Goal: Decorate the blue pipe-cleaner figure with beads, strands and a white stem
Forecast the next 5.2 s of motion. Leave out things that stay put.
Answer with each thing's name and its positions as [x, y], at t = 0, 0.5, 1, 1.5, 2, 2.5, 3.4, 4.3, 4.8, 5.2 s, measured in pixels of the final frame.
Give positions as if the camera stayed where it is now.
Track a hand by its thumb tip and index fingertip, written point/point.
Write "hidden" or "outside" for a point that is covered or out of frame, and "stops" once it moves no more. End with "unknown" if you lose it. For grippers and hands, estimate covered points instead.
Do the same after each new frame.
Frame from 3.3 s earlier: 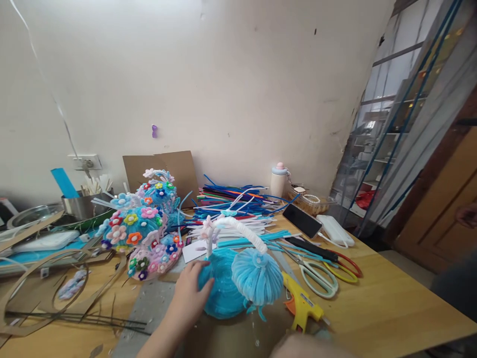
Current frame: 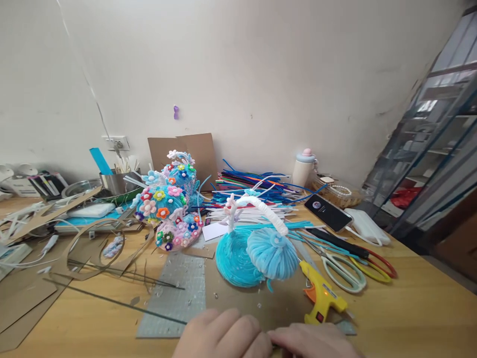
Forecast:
long dark green floral wire: hidden hidden [267, 176] [236, 200] [183, 301] hidden hidden hidden hidden hidden
yellow hot glue gun: [322, 292] [322, 292] [322, 292] [322, 292] [322, 292] [322, 292] [319, 254] [303, 258] stops

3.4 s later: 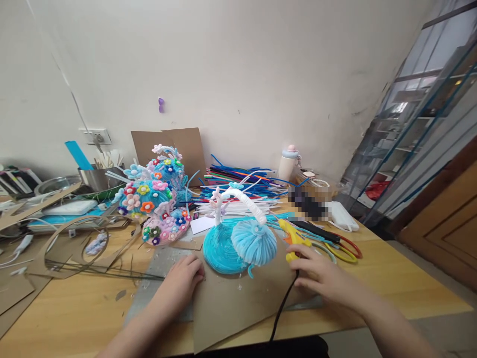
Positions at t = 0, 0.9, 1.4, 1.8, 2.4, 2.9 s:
blue pipe-cleaner figure with white arched stem: [234, 240] [234, 240] [234, 239] [234, 237] [232, 228] [231, 228]
yellow hot glue gun: [294, 239] [282, 242] stops
left hand: [199, 273]/[201, 280] [192, 239]/[193, 228] [205, 221]/[204, 198] [220, 225]/[213, 217] [223, 234]/[217, 226] [219, 226]/[217, 224]
right hand: [294, 281]/[293, 278] [295, 252]/[291, 253] [264, 211]/[252, 207] [258, 205]/[245, 202] [246, 180]/[233, 176] [245, 183]/[230, 178]

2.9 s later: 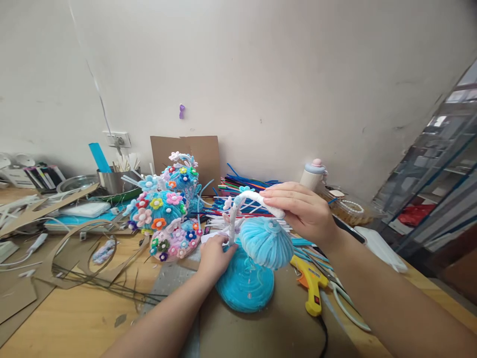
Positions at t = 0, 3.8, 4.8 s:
blue pipe-cleaner figure with white arched stem: [250, 255] [245, 246] [239, 236]
left hand: [234, 246]/[231, 243] [233, 234]/[229, 230] [233, 237]/[228, 234]
right hand: [277, 208]/[262, 203] [238, 276]/[230, 251] [236, 278]/[230, 251]

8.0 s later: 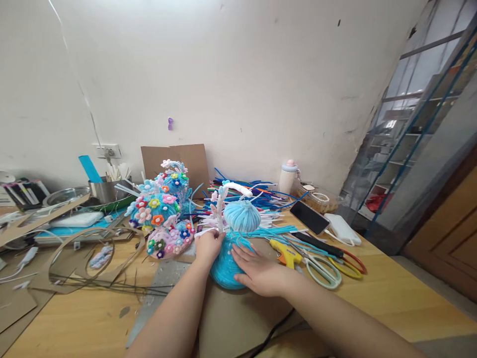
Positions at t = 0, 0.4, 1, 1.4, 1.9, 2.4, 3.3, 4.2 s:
blue pipe-cleaner figure with white arched stem: [235, 237] [237, 241] [237, 241] [236, 242] [237, 246] [243, 245] stops
left hand: [225, 233]/[219, 238] [225, 234]/[220, 238] [212, 265]/[202, 255] [217, 266]/[205, 254] [213, 260]/[205, 248] [228, 207]/[231, 200] [249, 202]/[248, 193] [248, 203]/[249, 196]
right hand: [235, 278]/[232, 252] [272, 321]/[251, 299] [269, 249]/[253, 249] [264, 253]/[248, 247] [273, 269]/[257, 262] [263, 207]/[259, 205] [248, 204]/[245, 206] [250, 203]/[246, 204]

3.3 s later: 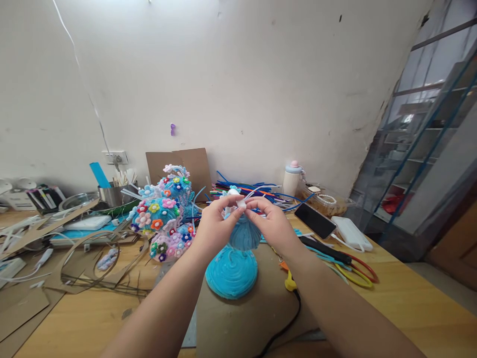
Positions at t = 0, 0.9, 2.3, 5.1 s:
left hand: [244, 207]/[244, 197] [243, 208]/[245, 201] [242, 206]/[244, 207] unknown
right hand: [244, 209]/[242, 210] [246, 208]/[242, 209] [246, 208]/[240, 209] [299, 256]/[292, 266]

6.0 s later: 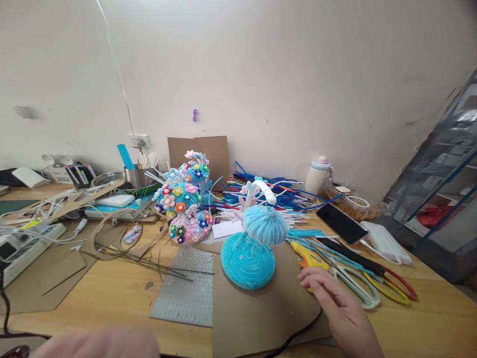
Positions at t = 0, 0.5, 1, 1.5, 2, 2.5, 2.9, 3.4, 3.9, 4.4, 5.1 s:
right hand: [311, 283]/[304, 289] [282, 311]/[278, 324] [279, 312]/[275, 324] [244, 313]/[236, 317] [197, 297]/[188, 300] [212, 279]/[215, 284] [251, 299]/[249, 304] [257, 327]/[259, 311] [281, 220]/[278, 219] [278, 202]/[279, 203] [277, 206]/[277, 209]

